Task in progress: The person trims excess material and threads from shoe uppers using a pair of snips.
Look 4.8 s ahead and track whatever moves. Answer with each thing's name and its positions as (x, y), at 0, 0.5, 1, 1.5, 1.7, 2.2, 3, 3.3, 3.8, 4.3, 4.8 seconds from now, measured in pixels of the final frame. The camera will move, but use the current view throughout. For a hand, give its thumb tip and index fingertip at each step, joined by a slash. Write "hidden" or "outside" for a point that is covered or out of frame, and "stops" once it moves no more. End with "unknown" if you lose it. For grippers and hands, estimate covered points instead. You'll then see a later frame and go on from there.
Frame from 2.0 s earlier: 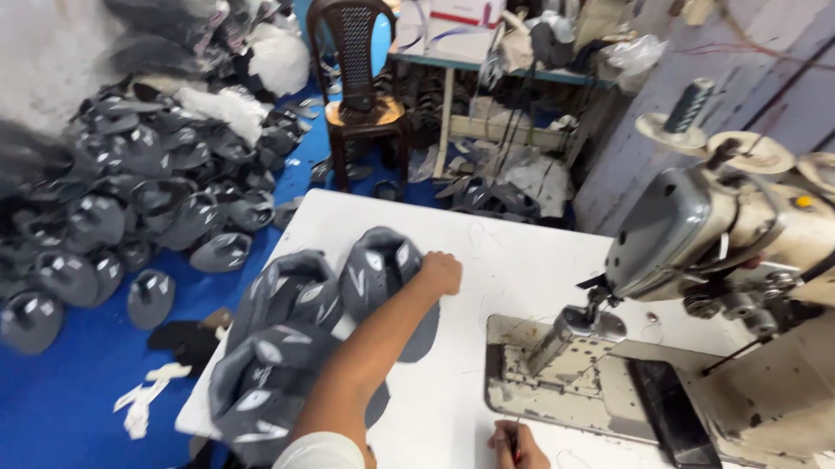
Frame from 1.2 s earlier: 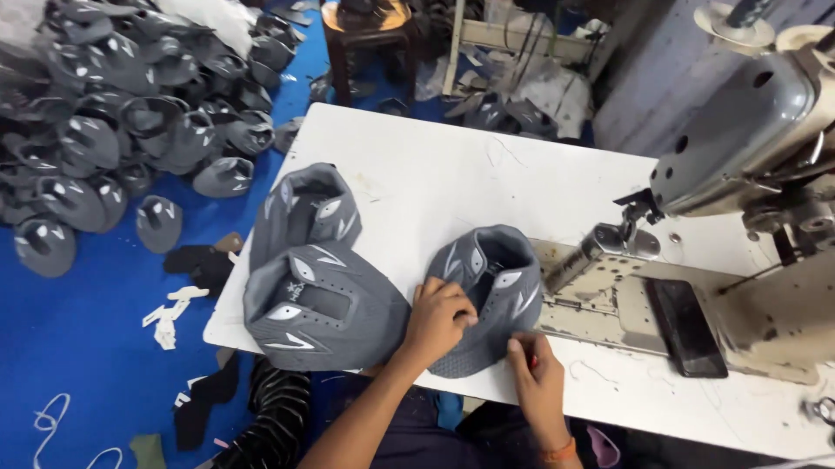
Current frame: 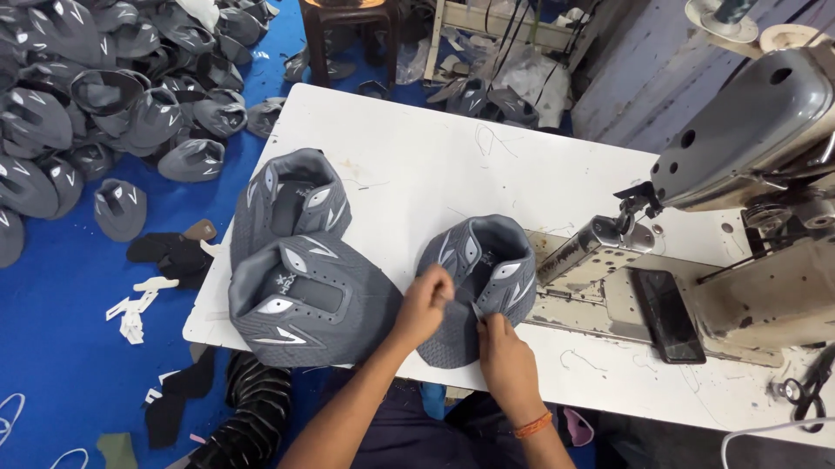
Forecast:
thread snips with red handle: (479, 315) (464, 313) (467, 303) (495, 301) (492, 298) (516, 300) (483, 307) (479, 308) (456, 320) (464, 316) (451, 313)
grey shoe upper with white markings: (475, 287) (474, 278) (469, 285) (476, 281) (473, 282) (476, 273) (457, 295) stops
left hand: (452, 287)/(445, 289) (443, 304)/(438, 299) (418, 286)/(417, 284) (455, 283)/(453, 276) (419, 257)/(418, 254) (461, 272)/(454, 264) (429, 314)/(429, 315) (420, 305)/(428, 290) (437, 304)/(436, 304) (419, 289)/(419, 286) (421, 299)/(419, 300)
right hand: (479, 329)/(489, 326) (463, 327)/(481, 313) (466, 317)/(475, 309) (497, 311)/(501, 302) (493, 311)/(497, 301) (513, 313)/(518, 299) (482, 321)/(496, 304) (478, 322)/(492, 308) (461, 333)/(474, 323) (462, 325)/(479, 315) (450, 323)/(467, 311)

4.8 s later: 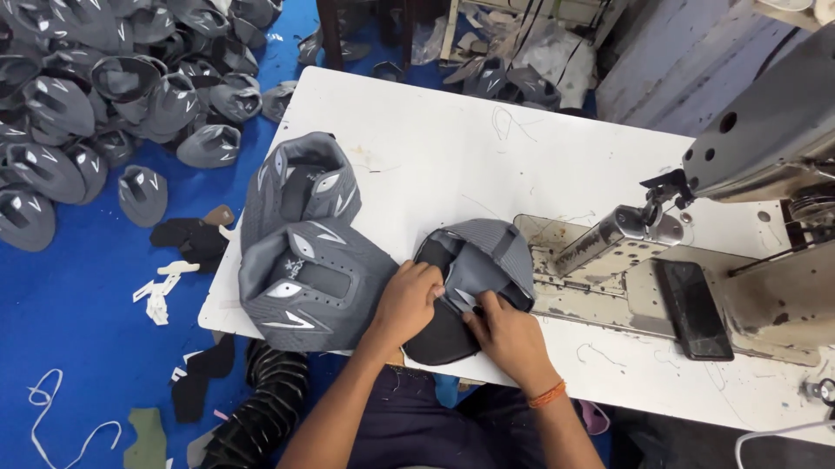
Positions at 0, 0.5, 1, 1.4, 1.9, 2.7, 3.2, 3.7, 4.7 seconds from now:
thread snips with red handle: (467, 304) (460, 304) (473, 299) (497, 289) (491, 288) (445, 279) (487, 278) (498, 278) (588, 343)
grey shoe upper with white markings: (471, 284) (469, 284) (466, 286) (469, 298) (468, 304) (466, 333) (481, 336) (487, 337) (500, 303)
left hand: (436, 288)/(435, 289) (439, 295)/(435, 295) (400, 255)/(399, 257) (384, 273)/(389, 264) (418, 259)/(428, 251) (426, 255)/(425, 257) (389, 246)/(385, 218) (448, 294)/(449, 292) (476, 361)/(494, 330)
right hand: (466, 314)/(483, 301) (460, 309)/(475, 304) (470, 309)/(487, 300) (491, 294)/(513, 283) (483, 304)/(500, 297) (440, 292)/(458, 288) (483, 288)/(497, 281) (492, 288)/(508, 280) (561, 332)/(560, 320)

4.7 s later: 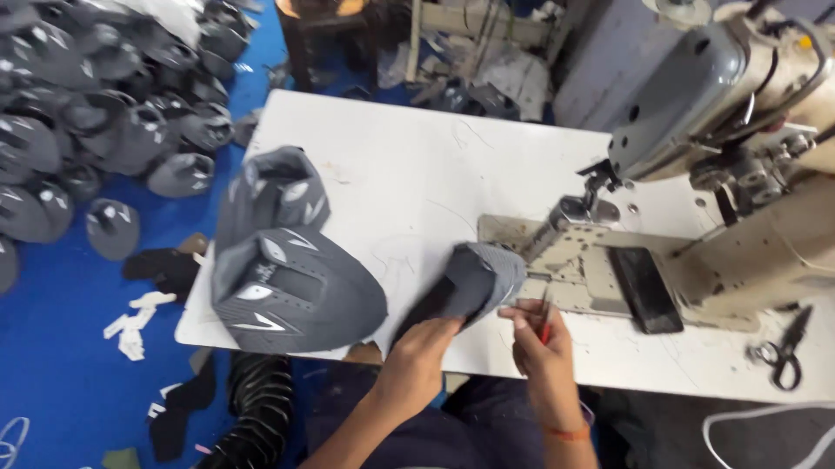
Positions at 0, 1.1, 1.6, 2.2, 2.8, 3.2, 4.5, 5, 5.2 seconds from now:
thread snips with red handle: (545, 323) (528, 349) (539, 350) (496, 346) (535, 335) (537, 329) (525, 326) (502, 328) (504, 328)
grey shoe upper with white markings: (463, 293) (469, 332) (484, 320) (457, 307) (494, 312) (498, 310) (531, 308) stops
left hand: (446, 350)/(460, 318) (423, 296)/(417, 300) (443, 311)/(445, 291) (431, 263)/(428, 270) (466, 280)/(460, 298) (459, 310)/(454, 313) (501, 320)/(489, 280) (479, 302)/(470, 310) (464, 285)/(465, 299)
right hand: (521, 316)/(520, 306) (495, 343)/(518, 327) (506, 338)/(533, 327) (474, 339)/(496, 331) (495, 319)/(534, 306) (502, 316)/(532, 311) (517, 344)/(543, 326) (498, 345)/(522, 325) (498, 347)/(522, 326)

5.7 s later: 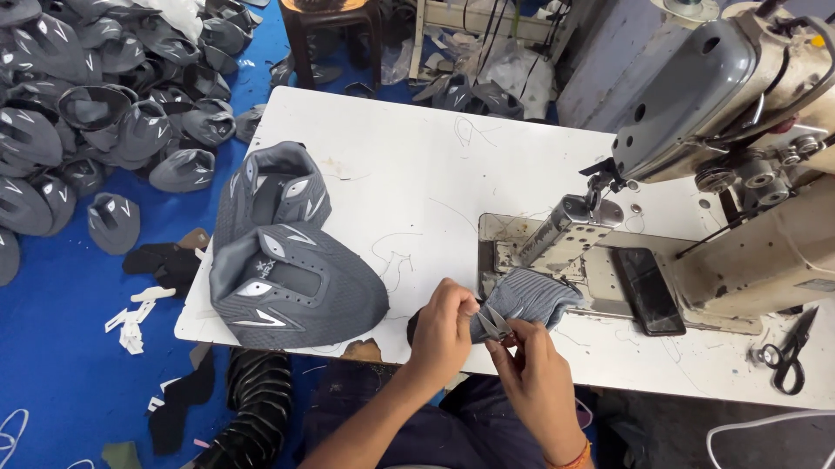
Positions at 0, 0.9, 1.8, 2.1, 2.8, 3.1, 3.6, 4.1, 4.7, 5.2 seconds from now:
thread snips with red handle: (497, 327) hidden (500, 310) (487, 318) (435, 310) (428, 303) (431, 302) (444, 293) (427, 306) (434, 302)
grey shoe upper with white markings: (517, 304) (418, 274) hidden hidden hidden hidden hidden hidden hidden hidden
grey shoe upper with white markings: (298, 287) (298, 287) (431, 279) (421, 281) (413, 272) (411, 273) (418, 272) stops
left hand: (477, 299)/(468, 302) (404, 228)/(395, 216) (441, 328)/(454, 323) (412, 317)/(430, 318) (397, 307)/(402, 298) (385, 298)/(387, 290) (404, 287)/(402, 282) (425, 311)/(409, 294) (404, 295)/(401, 295) (357, 275)/(352, 274)
right hand: (490, 346)/(513, 324) (557, 282)/(564, 274) (482, 307)/(489, 299) (471, 314)/(480, 305) (435, 322)/(453, 307) (426, 317)/(443, 304) (429, 314)/(446, 302) (439, 306)/(455, 298) (430, 319)/(443, 306) (436, 310)/(447, 304)

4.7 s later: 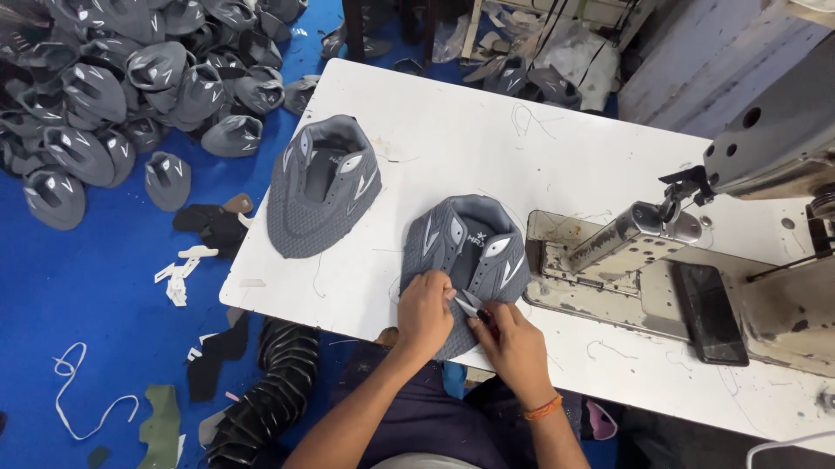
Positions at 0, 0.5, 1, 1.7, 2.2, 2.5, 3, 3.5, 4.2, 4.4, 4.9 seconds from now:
thread snips with red handle: (471, 306) (479, 303) (468, 299) (483, 286) (486, 281) (497, 282) (497, 280) (500, 277) (497, 278) (498, 278) (505, 280)
grey shoe upper with white markings: (463, 268) (463, 272) (464, 267) (466, 270) (464, 268) (468, 267) (464, 265) (468, 262) (463, 264) (464, 263) (494, 288)
left hand: (448, 292)/(445, 291) (402, 266)/(398, 265) (439, 291)/(437, 289) (410, 267)/(405, 253) (392, 259)/(396, 250) (452, 249)/(454, 232) (433, 241)/(433, 243) (473, 264)/(478, 241) (363, 224)/(355, 218) (428, 255)/(387, 212) (422, 286)/(436, 285)
right hand: (473, 321)/(488, 308) (480, 312)/(492, 306) (466, 314)/(484, 300) (485, 299)/(493, 286) (490, 296)/(497, 283) (496, 294)/(502, 281) (498, 291)/(502, 282) (499, 290)/(504, 278) (498, 291)/(503, 281) (499, 290)/(505, 278) (504, 297)/(520, 279)

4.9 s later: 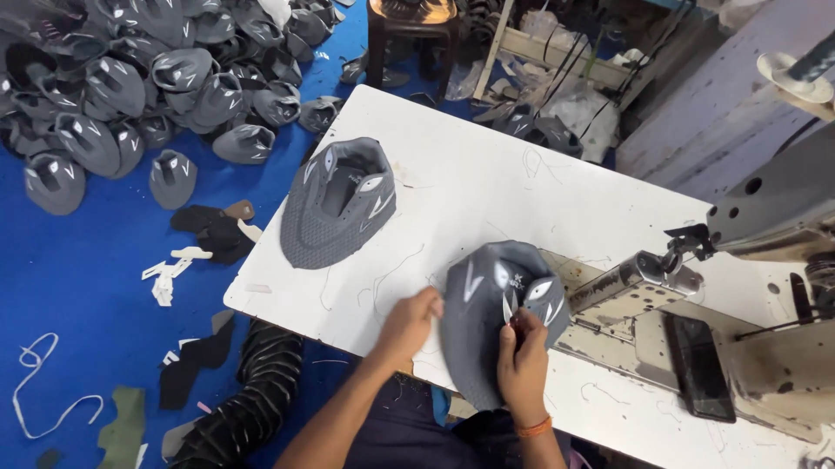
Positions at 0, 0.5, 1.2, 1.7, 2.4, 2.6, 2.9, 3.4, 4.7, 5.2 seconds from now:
thread snips with red handle: (510, 311) (527, 319) (536, 327) (540, 327) (538, 343) (540, 340) (537, 338) (540, 335) (502, 354) (515, 344)
grey shoe upper with white markings: (498, 318) (504, 319) (491, 325) (492, 324) (468, 309) (462, 303) (464, 301) (460, 297) (466, 293) (470, 290)
left hand: (428, 309)/(441, 309) (447, 302)/(429, 276) (455, 374)/(444, 379) (427, 309)/(410, 280) (489, 373)/(502, 352) (461, 379)/(480, 377) (432, 334)/(455, 318) (492, 360)/(505, 328) (491, 332)/(489, 329) (403, 263)/(405, 256)
right hand: (508, 328)/(524, 312) (523, 329)/(534, 315) (524, 326)/(545, 316) (528, 325)/(545, 315) (514, 328)/(535, 316) (516, 326)/(534, 317) (515, 325)/(532, 316) (524, 326)/(530, 316) (501, 367)/(515, 364) (513, 356)/(521, 354)

